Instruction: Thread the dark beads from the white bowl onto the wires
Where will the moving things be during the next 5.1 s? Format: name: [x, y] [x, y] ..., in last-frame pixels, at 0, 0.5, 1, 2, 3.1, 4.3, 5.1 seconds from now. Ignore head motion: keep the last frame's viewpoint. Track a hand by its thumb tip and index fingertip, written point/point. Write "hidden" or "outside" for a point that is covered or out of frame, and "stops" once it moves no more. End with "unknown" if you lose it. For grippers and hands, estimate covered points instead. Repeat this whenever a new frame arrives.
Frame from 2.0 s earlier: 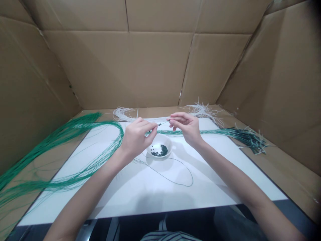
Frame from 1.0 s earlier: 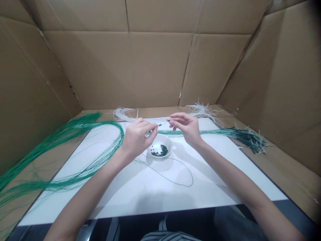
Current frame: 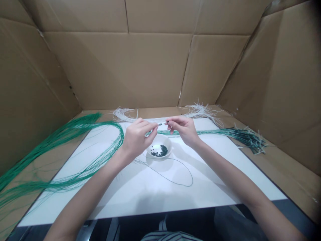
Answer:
thin green wire with dark beads: [160, 125] [160, 123] [161, 126] [161, 126] [141, 140] [138, 139] [158, 121]
left hand: [156, 128]/[159, 129] [155, 127]/[158, 128] [158, 130]/[161, 130] [158, 131]/[161, 131] [153, 128]/[155, 131] [150, 125]/[150, 129] [154, 126]/[156, 126]
right hand: [170, 123]/[167, 121] [169, 126]/[167, 122] [169, 126]/[168, 123] [168, 127]/[168, 125] [160, 155]/[155, 151] [164, 143]/[162, 143] [172, 120]/[169, 118]

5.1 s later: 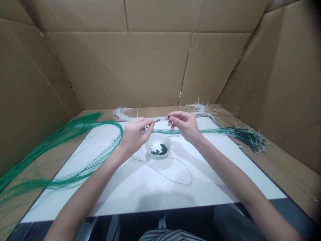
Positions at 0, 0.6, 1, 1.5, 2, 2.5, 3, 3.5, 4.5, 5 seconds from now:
thin green wire with dark beads: [157, 120] [158, 122] [158, 122] [158, 122] [159, 123] [160, 124] [159, 124] [160, 125] [160, 126] [159, 130]
left hand: [153, 124]/[155, 125] [154, 126]/[156, 126] [154, 127]/[156, 127] [153, 127]/[156, 127] [154, 126]/[157, 127] [155, 128]/[159, 127] [155, 128]/[158, 128] [155, 128]/[159, 128] [157, 129]/[158, 133] [156, 131]/[158, 134]
right hand: [171, 119]/[168, 117] [169, 121]/[169, 118] [169, 121]/[168, 119] [169, 122]/[167, 114] [167, 123]/[166, 115] [167, 124]/[165, 116] [166, 123]/[164, 116] [166, 126]/[162, 118] [167, 127]/[165, 129] [167, 129]/[165, 131]

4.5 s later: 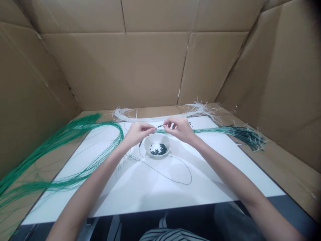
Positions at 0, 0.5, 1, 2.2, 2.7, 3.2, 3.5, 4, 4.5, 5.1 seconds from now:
thin green wire with dark beads: [159, 127] [158, 131] [157, 132] [154, 134] [157, 132] [156, 131] [157, 130] stops
left hand: [156, 130]/[157, 133] [155, 131]/[157, 134] [155, 134]/[155, 137] [156, 130]/[158, 134] [155, 134]/[156, 137] [153, 133]/[155, 135] [151, 134]/[154, 135] [151, 134]/[155, 135] [155, 131]/[156, 134] [150, 135]/[152, 135]
right hand: [166, 127]/[164, 129] [166, 129]/[164, 131] [167, 130]/[165, 132] [167, 130]/[166, 133] [168, 130]/[167, 132] [169, 130]/[168, 132] [171, 128]/[170, 130] [171, 128]/[169, 130] [171, 128]/[169, 131] [173, 126]/[172, 128]

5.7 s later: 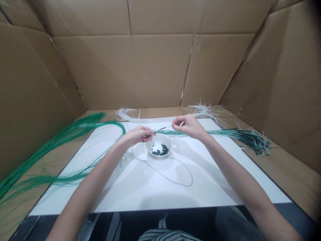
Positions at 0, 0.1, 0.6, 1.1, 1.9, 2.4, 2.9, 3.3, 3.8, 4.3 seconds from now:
thin green wire with dark beads: [160, 130] [160, 130] [159, 130] [160, 128] [160, 128] [159, 130] [161, 124] [160, 122] [164, 132] [164, 133]
left hand: [155, 135]/[155, 136] [156, 134]/[155, 137] [156, 129]/[154, 136] [151, 135]/[155, 134] [151, 136]/[155, 134] [151, 146]/[158, 139] [150, 130]/[149, 133] [155, 128]/[155, 130] [163, 132]/[162, 136] [164, 134]/[163, 138]
right hand: [175, 127]/[174, 130] [175, 127]/[174, 130] [175, 127]/[174, 130] [177, 125]/[176, 127] [178, 125]/[176, 127] [177, 126]/[175, 128] [181, 122]/[179, 123] [177, 124]/[176, 126] [168, 132]/[166, 134] [167, 133]/[166, 135]

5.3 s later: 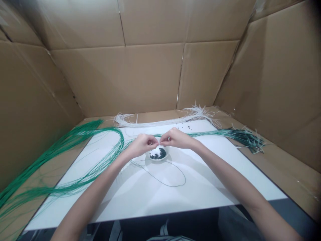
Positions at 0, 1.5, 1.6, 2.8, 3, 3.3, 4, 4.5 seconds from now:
thin green wire with dark beads: [159, 144] [159, 146] [159, 145] [154, 136] [154, 136] [154, 136] [158, 135] [155, 136]
left hand: [158, 145]/[157, 148] [157, 146]/[157, 149] [156, 146]/[156, 149] [152, 135]/[156, 140] [151, 134]/[155, 141] [151, 136]/[155, 141] [155, 136]/[158, 136] [153, 134]/[156, 138]
right hand: [163, 144]/[161, 147] [167, 142]/[166, 147] [166, 140]/[165, 145] [165, 131]/[163, 135] [166, 130]/[164, 135] [166, 130]/[165, 135] [163, 134]/[162, 138] [161, 127]/[157, 129]

